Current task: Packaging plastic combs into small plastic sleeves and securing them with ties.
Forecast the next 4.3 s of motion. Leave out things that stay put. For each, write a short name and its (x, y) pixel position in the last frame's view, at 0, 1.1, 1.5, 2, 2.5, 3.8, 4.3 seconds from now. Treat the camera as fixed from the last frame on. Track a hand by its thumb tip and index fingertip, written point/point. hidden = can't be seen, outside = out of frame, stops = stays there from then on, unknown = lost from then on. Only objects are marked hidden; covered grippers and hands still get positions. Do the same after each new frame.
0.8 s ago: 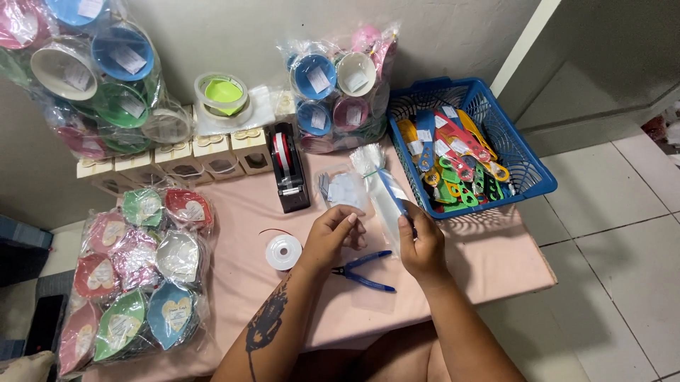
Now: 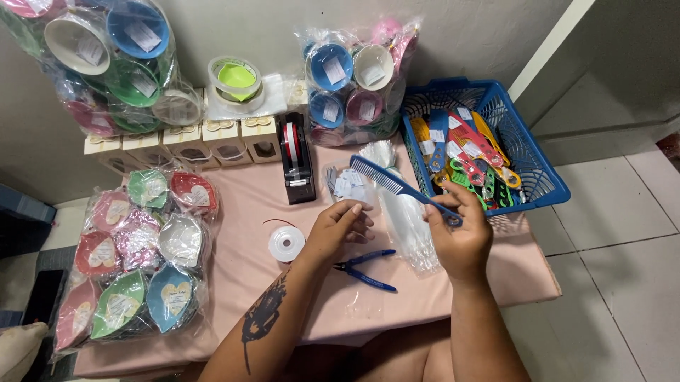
blue plastic comb: (405, 189) (443, 195) (441, 198) (448, 201) (449, 201) (449, 207) (419, 212)
single clear plastic sleeve: (363, 271) (346, 281) (345, 283) (345, 286) (344, 286) (342, 287) (338, 289)
left hand: (357, 207)/(368, 207) (382, 237)/(385, 234) (382, 238)/(385, 236) (383, 242)/(386, 243) (384, 242)/(386, 243) (384, 242)/(385, 241) (385, 247)/(383, 251)
right hand: (431, 206)/(449, 182) (487, 188)/(488, 187) (483, 189)/(485, 188) (484, 186)/(490, 184) (483, 186)/(493, 186) (483, 190)/(497, 186) (439, 195)/(464, 174)

